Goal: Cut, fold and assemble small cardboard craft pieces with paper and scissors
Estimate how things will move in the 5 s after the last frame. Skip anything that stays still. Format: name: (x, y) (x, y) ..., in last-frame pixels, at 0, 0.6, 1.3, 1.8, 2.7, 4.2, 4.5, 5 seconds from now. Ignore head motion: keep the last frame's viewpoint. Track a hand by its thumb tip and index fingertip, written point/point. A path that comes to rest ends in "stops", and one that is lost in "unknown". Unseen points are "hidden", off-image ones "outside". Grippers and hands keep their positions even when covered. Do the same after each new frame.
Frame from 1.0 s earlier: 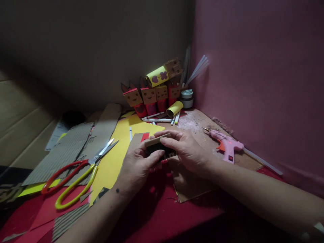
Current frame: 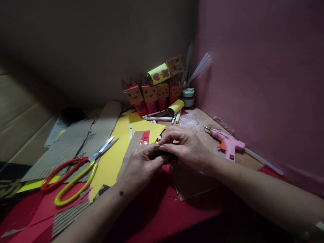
small folded cardboard piece with black print: (164, 154) (162, 151) (157, 147) (157, 151) (156, 165) (160, 151) (166, 145) (165, 145)
left hand: (170, 156)/(174, 154) (166, 155)/(169, 149) (162, 149)/(165, 139) unknown
right hand: (159, 147)/(161, 150) (160, 144)/(163, 146) (157, 148)/(165, 156) (158, 152)/(161, 159) (159, 165)/(157, 173) (160, 147)/(154, 145) (167, 141)/(161, 137) (166, 140)/(159, 141)

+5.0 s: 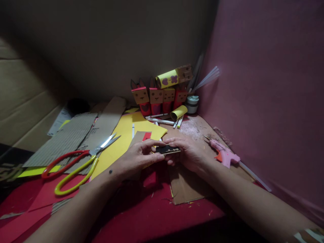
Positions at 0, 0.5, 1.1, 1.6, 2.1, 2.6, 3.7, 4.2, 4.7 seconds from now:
small folded cardboard piece with black print: (167, 150) (165, 144) (164, 145) (160, 143) (155, 137) (161, 154) (164, 165) stops
left hand: (166, 155)/(169, 146) (163, 149)/(166, 142) (157, 141)/(158, 138) (157, 140)/(160, 141) (152, 137)/(154, 141) (152, 145)/(156, 143) (162, 151)/(165, 153) (160, 147)/(160, 151) (160, 149)/(160, 153)
right hand: (168, 145)/(161, 144) (164, 148)/(163, 137) (161, 156)/(165, 131) (163, 158)/(159, 136) (166, 154)/(170, 148) (175, 137)/(173, 139) (164, 151)/(162, 153) (167, 146)/(165, 150) (167, 147)/(168, 151)

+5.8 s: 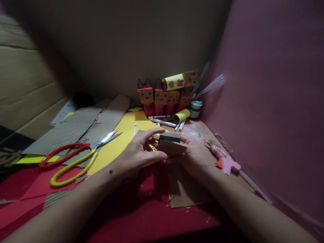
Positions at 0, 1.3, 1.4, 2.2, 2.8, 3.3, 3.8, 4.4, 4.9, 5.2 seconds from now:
small folded cardboard piece with black print: (171, 145) (168, 147) (168, 148) (163, 153) (162, 155) (157, 152) (156, 150) (161, 155) (168, 147) (167, 146)
left hand: (166, 149)/(166, 132) (164, 149)/(164, 131) (164, 150)/(166, 135) (160, 145)/(157, 148) (162, 145)/(158, 139) (163, 144)/(157, 148) (160, 142)/(155, 146) (164, 148)/(157, 152) (169, 156)/(161, 166) (168, 156)/(163, 166)
right hand: (169, 144)/(163, 134) (168, 143)/(166, 135) (168, 144)/(168, 133) (163, 151)/(163, 143) (164, 151)/(164, 144) (160, 152)/(159, 152) (159, 155)/(161, 166) (156, 163)/(155, 167) (163, 151)/(162, 161) (164, 148)/(160, 155)

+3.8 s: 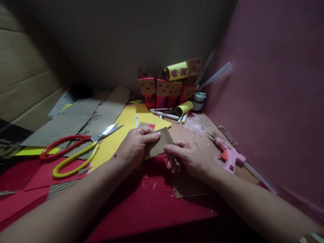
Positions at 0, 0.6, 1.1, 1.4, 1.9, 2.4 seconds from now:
small folded cardboard piece with black print: (159, 142) (164, 147) (172, 138) (170, 137) (171, 141) (170, 144)
left hand: (163, 134)/(158, 138) (168, 140)/(160, 143) (172, 147)/(164, 157) (171, 147)/(167, 157) (174, 151)/(169, 159) (175, 153)/(168, 162)
right hand: (163, 147)/(165, 158) (159, 155)/(159, 159) (166, 143)/(165, 152) (167, 140)/(163, 147) (173, 136)/(172, 137) (174, 136)/(174, 140)

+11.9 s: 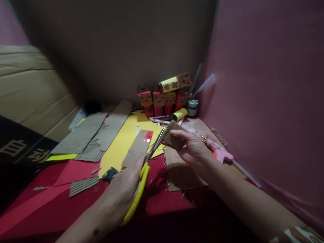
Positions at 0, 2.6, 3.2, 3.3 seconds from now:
small folded cardboard piece with black print: (174, 136) (174, 141) (174, 142) (172, 143)
right hand: (171, 133)/(171, 126) (169, 139)/(169, 132) stops

